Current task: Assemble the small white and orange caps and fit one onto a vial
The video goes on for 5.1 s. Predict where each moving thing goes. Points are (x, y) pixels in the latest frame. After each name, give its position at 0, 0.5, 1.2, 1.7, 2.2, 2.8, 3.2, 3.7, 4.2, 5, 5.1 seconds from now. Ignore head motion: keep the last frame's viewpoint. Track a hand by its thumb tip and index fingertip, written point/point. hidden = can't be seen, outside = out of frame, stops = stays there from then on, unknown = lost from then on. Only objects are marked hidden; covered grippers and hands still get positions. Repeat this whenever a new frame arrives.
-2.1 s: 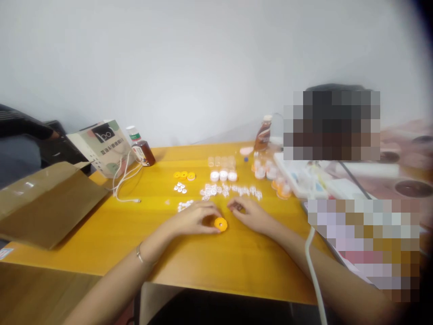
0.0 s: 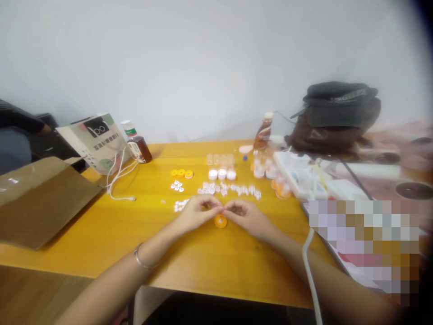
orange round cap: (221, 221) (221, 221) (222, 221) (222, 221) (221, 220) (222, 218) (223, 210) stops
left hand: (221, 209)/(221, 210) (219, 215)/(224, 212) (220, 222)/(221, 220) (220, 222)/(222, 221) (219, 225)/(220, 216) (219, 219)/(220, 218) (217, 214)/(222, 208) (218, 206)/(219, 200) stops
right hand: (222, 211)/(222, 213) (223, 212)/(222, 217) (224, 227)/(221, 215) (224, 226)/(222, 220) (224, 226)/(221, 219) (222, 224)/(221, 216) (222, 217)/(221, 203) (223, 214)/(222, 201) (222, 214)/(222, 201) (223, 208)/(221, 202) (222, 209)/(221, 203)

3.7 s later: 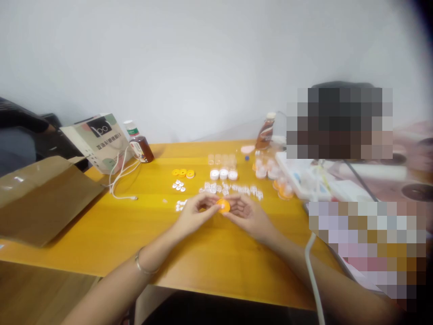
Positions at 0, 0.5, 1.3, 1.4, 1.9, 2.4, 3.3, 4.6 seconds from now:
left hand: (220, 206)/(221, 200) (220, 206)/(219, 200) (221, 206)/(220, 202) (221, 205)/(220, 202) (221, 206)/(219, 203) (222, 208)/(218, 206) (220, 206)/(221, 202) (178, 198)/(183, 199)

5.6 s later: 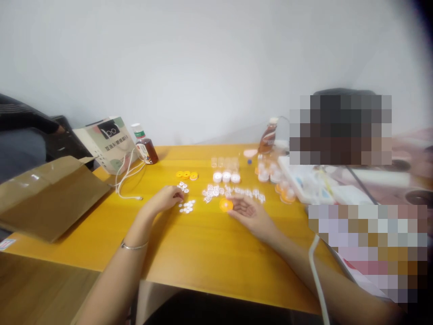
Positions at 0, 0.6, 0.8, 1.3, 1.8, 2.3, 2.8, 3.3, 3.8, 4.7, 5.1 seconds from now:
orange round cap: (227, 206) (225, 206) (225, 207) (223, 210) (224, 211) (223, 211) (222, 214) (221, 216) (225, 211) (227, 204) (228, 204)
small white gear: hidden hidden hidden (221, 210) (221, 210) (222, 209) (221, 211) (221, 212) (224, 207) (227, 202) (227, 202)
left hand: (181, 199)/(184, 201) (178, 200)/(182, 201) (181, 197)/(184, 198) (215, 209)/(222, 208) (216, 211)/(224, 211) (221, 207)/(219, 204) (222, 210)/(217, 205) (222, 212)/(220, 208) (205, 199)/(204, 199) (181, 204)/(182, 204) (175, 202)/(178, 204)
right hand: (230, 211)/(228, 200) (229, 212)/(226, 199) (228, 213)/(225, 198) (226, 216)/(219, 201) (225, 216)/(220, 203) (226, 217)/(219, 204) (224, 219)/(217, 208) (224, 221)/(224, 207) (226, 217)/(222, 204) (229, 211)/(228, 199) (229, 211)/(228, 198)

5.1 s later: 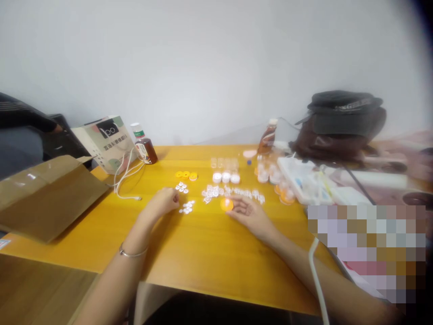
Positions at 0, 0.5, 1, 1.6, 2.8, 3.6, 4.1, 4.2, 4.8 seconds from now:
left hand: (174, 203)/(177, 204) (209, 204)/(215, 201) (218, 217)/(226, 214) (215, 211)/(221, 206) (225, 210)/(221, 211) (226, 207)/(223, 208) (226, 206)/(224, 207) (226, 206)/(223, 207) (225, 206)/(219, 204)

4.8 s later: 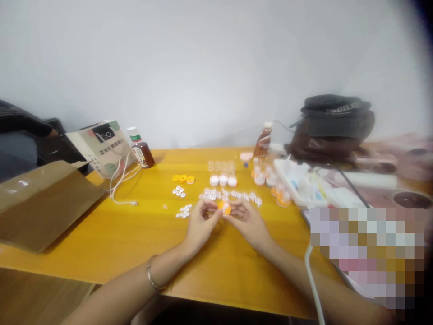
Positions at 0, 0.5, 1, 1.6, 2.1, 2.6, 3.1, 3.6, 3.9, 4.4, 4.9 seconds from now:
orange round cap: (225, 209) (223, 211) (221, 217) (221, 218) (221, 225) (221, 227) (221, 227) (219, 230) stops
small white gear: (225, 211) (222, 214) (220, 221) (219, 222) (220, 226) (221, 230) (221, 230) (220, 232) (220, 234) (215, 232) (216, 233)
left hand: (222, 210)/(216, 208) (217, 206)/(214, 206) (220, 212)/(216, 210) (218, 216)/(221, 216) (215, 223)/(220, 223) (215, 222)/(223, 225) (217, 222)/(220, 219) (218, 224)/(217, 223) (218, 225)/(217, 224) (215, 224)/(216, 224) (201, 200)/(203, 203)
right hand: (224, 215)/(229, 207) (223, 217)/(223, 206) (221, 222)/(215, 211) (221, 221)/(217, 213) (220, 225)/(221, 214) (220, 227)/(222, 215) (220, 226)/(223, 215) (223, 235)/(223, 219) (224, 237)/(223, 223) (253, 197)/(253, 196) (254, 199)/(258, 194)

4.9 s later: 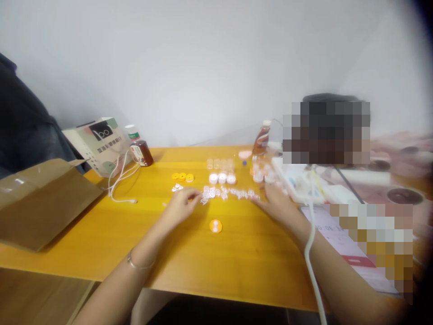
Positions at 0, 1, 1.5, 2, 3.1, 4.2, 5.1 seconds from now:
small white plastic frame: (204, 200) (206, 205) (210, 208) (210, 209) (218, 210) (219, 207) (212, 206)
small white plastic cap: hidden (244, 204) (237, 204) (228, 205) (224, 211) (224, 210) (226, 201)
left hand: (201, 197)/(203, 200) (205, 206)/(206, 205) (203, 209)/(210, 207) (202, 204)/(205, 204) (220, 212)/(224, 208) (220, 208)/(223, 207) (212, 209)/(214, 207)
right hand: (254, 196)/(258, 192) (245, 204)/(243, 204) (240, 206)/(241, 209) (228, 207)/(229, 206) (226, 215)/(224, 215) (226, 208)/(225, 211) (227, 209)/(228, 203)

